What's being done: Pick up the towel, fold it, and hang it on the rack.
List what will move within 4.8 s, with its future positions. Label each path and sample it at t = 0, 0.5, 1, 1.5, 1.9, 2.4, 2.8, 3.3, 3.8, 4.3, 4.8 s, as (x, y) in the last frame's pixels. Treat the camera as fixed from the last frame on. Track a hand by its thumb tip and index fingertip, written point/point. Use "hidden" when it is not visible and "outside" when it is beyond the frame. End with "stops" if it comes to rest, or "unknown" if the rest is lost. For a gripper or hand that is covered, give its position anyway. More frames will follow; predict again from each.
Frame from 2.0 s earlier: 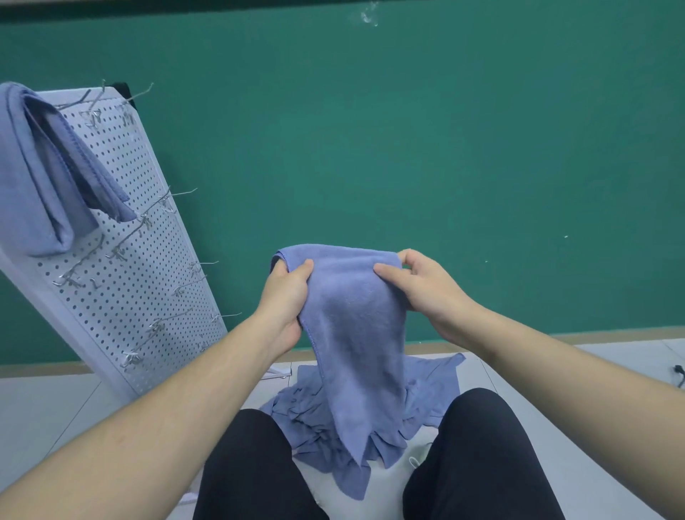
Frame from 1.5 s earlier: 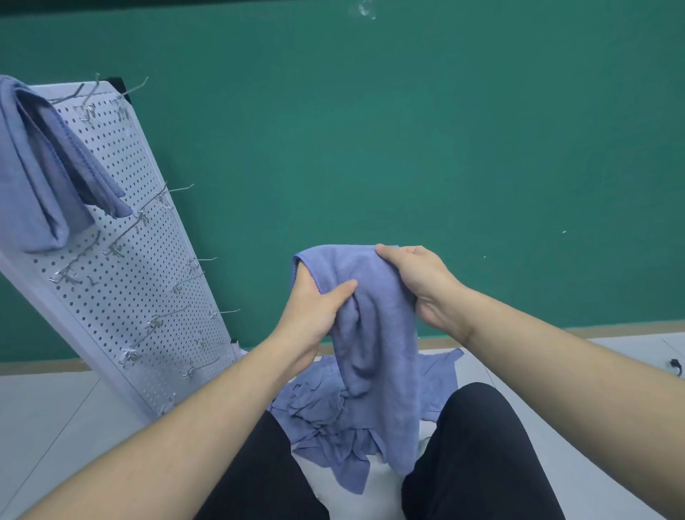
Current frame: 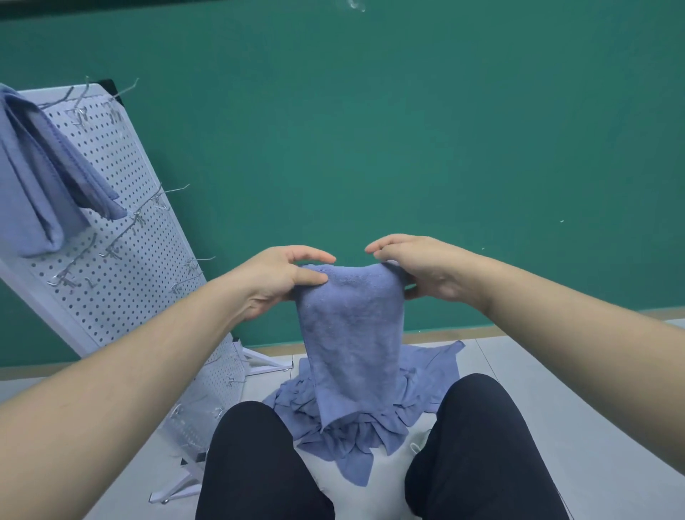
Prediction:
lavender-blue towel: (352, 332) (349, 331) (352, 336) (354, 293) (355, 329) (351, 308) (344, 315) (345, 301) (334, 296) (321, 285) (314, 275)
left hand: (327, 280)/(336, 265) (330, 287)/(334, 266) (329, 289)/(334, 284) (320, 243)/(315, 251) (321, 236)/(320, 245) (334, 253)/(335, 251) (329, 235)/(341, 232) (306, 211)/(341, 233) (304, 216)/(326, 231) (269, 216)/(291, 221) (225, 262)/(236, 253)
right hand: (380, 261)/(363, 255) (386, 268)/(377, 243) (375, 296)/(370, 274) (380, 221)/(382, 245) (348, 255)/(354, 242) (357, 251)/(379, 252) (332, 248)/(336, 252) (345, 268)/(326, 245) (342, 273)/(345, 267) (325, 306)/(333, 293) (312, 259)/(301, 238)

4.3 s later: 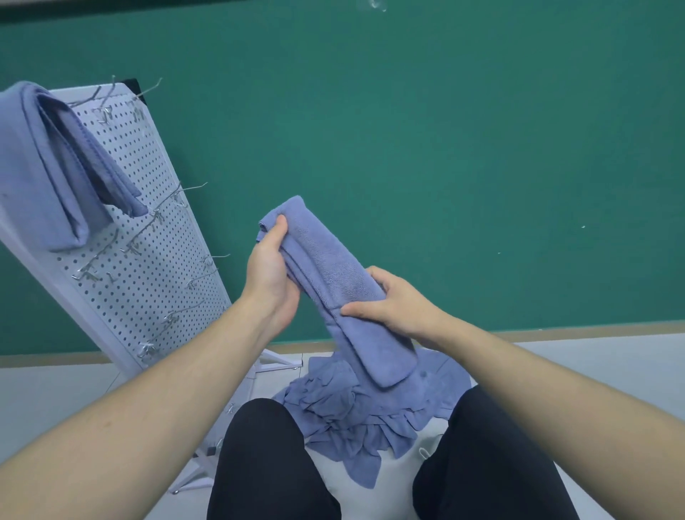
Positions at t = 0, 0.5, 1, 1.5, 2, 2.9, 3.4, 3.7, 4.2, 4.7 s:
lavender-blue towel: (337, 287) (329, 277) (278, 221) (201, 151) (131, 94) (130, 111) (127, 122) (122, 113) (103, 119) (117, 132)
left hand: (287, 217)/(309, 222) (242, 261)/(253, 252) (268, 202)/(265, 217) (174, 124)/(167, 106) (84, 72)/(77, 33) (89, 95)/(84, 72) (67, 103)/(68, 73) (92, 113)/(68, 85) (164, 171)/(107, 136) (194, 231)/(170, 225)
right hand: (340, 309)/(349, 295) (329, 261)/(318, 239) (284, 195)/(275, 181) (214, 133)/(209, 114) (107, 54)/(112, 50) (117, 74)/(110, 80) (129, 93)/(114, 106) (118, 82)/(118, 109) (108, 125)/(114, 123) (155, 146)/(176, 136)

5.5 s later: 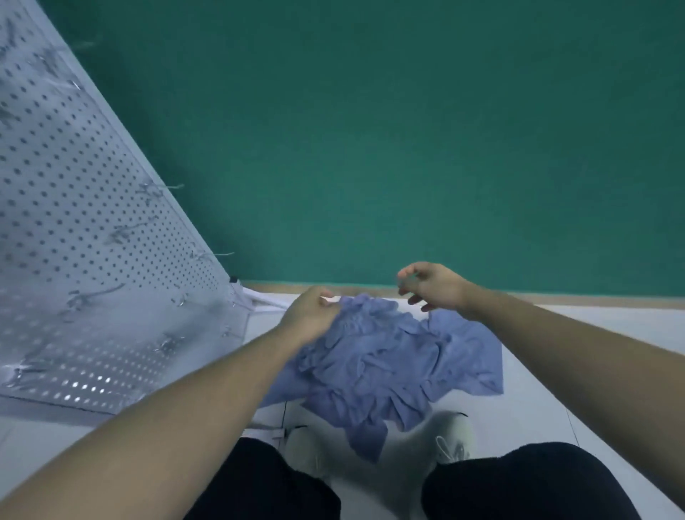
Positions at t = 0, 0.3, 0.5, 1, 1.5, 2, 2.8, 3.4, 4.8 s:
lavender-blue towel with printed logo: (366, 343) (366, 343) (366, 342) (361, 352) (362, 329) (389, 324) (451, 379) (446, 502) (451, 504)
left hand: (340, 300)/(336, 299) (342, 323)/(347, 322) (348, 342)/(352, 339) (341, 348)/(342, 353) (345, 305)/(347, 309) (341, 250)/(345, 258) (471, 228)/(458, 178) (422, 223)/(432, 202) (315, 50)/(366, 54)
right hand: (400, 283)/(399, 283) (399, 325)/(393, 324) (387, 339)/(383, 333) (378, 345)/(375, 347) (382, 299)/(381, 303) (418, 256)/(416, 248) (449, 194)/(455, 126) (568, 229)/(585, 265) (612, 328)/(609, 340)

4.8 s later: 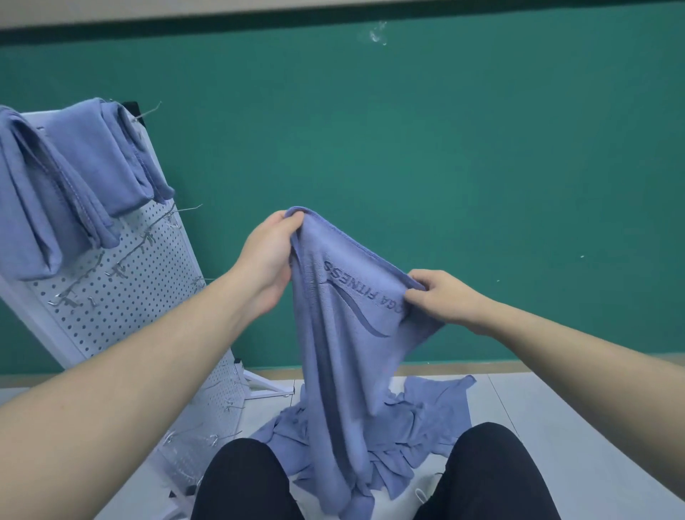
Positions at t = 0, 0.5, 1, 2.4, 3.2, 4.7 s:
lavender-blue towel with printed logo: (348, 338) (355, 362) (364, 370) (376, 382) (343, 358) (394, 352)
left hand: (303, 219)/(312, 219) (282, 251)/(288, 252) (349, 262)/(349, 267) (365, 287)/(377, 277) (321, 255)/(335, 261) (356, 296)/(362, 277)
right hand: (411, 295)/(413, 300) (411, 268)/(432, 270) (367, 258)/(379, 265) (355, 270)/(362, 274) (385, 309)/(406, 309) (390, 255)/(382, 259)

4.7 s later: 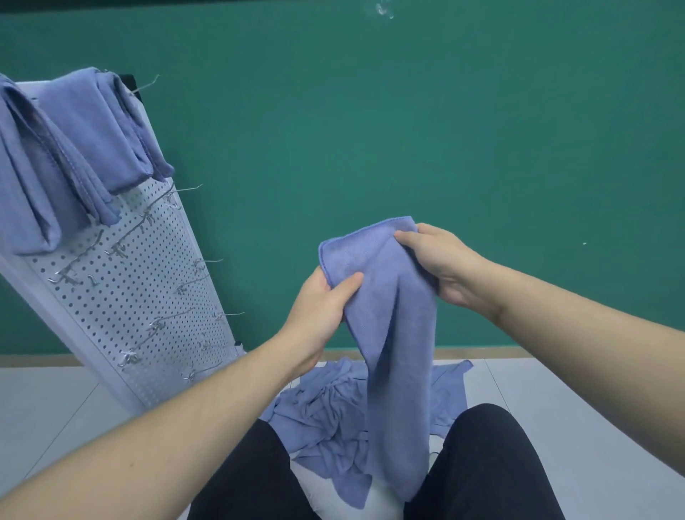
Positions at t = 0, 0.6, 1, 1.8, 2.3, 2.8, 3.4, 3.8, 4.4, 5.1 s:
lavender-blue towel with printed logo: (396, 332) (373, 332) (381, 333) (360, 342) (398, 325) (369, 332) (375, 328) (375, 347) (372, 344) (371, 350)
left hand: (360, 276)/(366, 258) (342, 249)/(347, 235) (345, 256)/(356, 263) (338, 271)/(350, 274) (379, 301)/(379, 298) (346, 274)/(357, 267) (346, 255)/(344, 254) (355, 294)/(353, 273) (331, 279)/(341, 281) (343, 278)/(347, 282)
right hand: (394, 236)/(386, 240) (396, 264)/(387, 268) (394, 246)/(384, 253) (382, 291)/(376, 295) (388, 260)/(377, 265) (377, 280)/(368, 298) (394, 274)/(380, 274) (395, 253)/(381, 265) (380, 281)/(386, 282) (405, 281)/(407, 264)

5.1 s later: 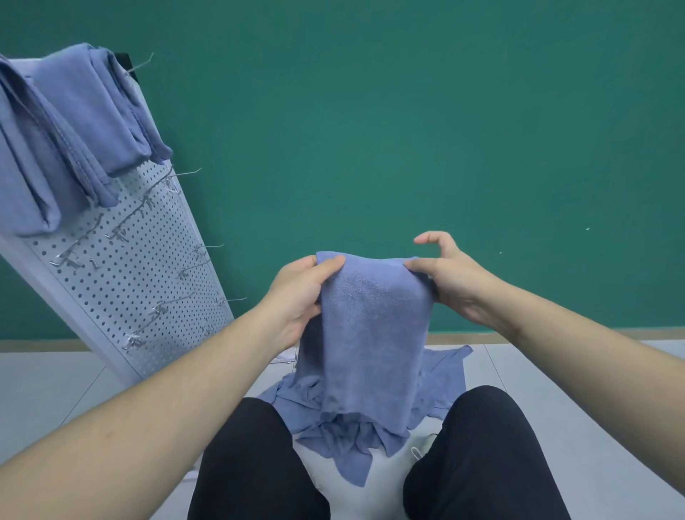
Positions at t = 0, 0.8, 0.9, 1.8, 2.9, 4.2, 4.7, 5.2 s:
lavender-blue towel with printed logo: (371, 332) (377, 326) (376, 325) (385, 300) (371, 327) (358, 285) (334, 272) (329, 250)
left hand: (344, 261)/(348, 265) (339, 278)/(341, 259) (338, 276)/(345, 260) (343, 222)/(340, 227) (364, 253)/(349, 255) (328, 211)/(343, 212) (276, 188)/(296, 192) (257, 210)/(276, 202)
right hand: (406, 264)/(408, 248) (404, 262)/(396, 250) (408, 268)/(399, 253) (422, 210)/(421, 223) (370, 253)/(373, 247) (352, 284)/(364, 265) (344, 339)/(352, 318) (343, 235)/(341, 242)

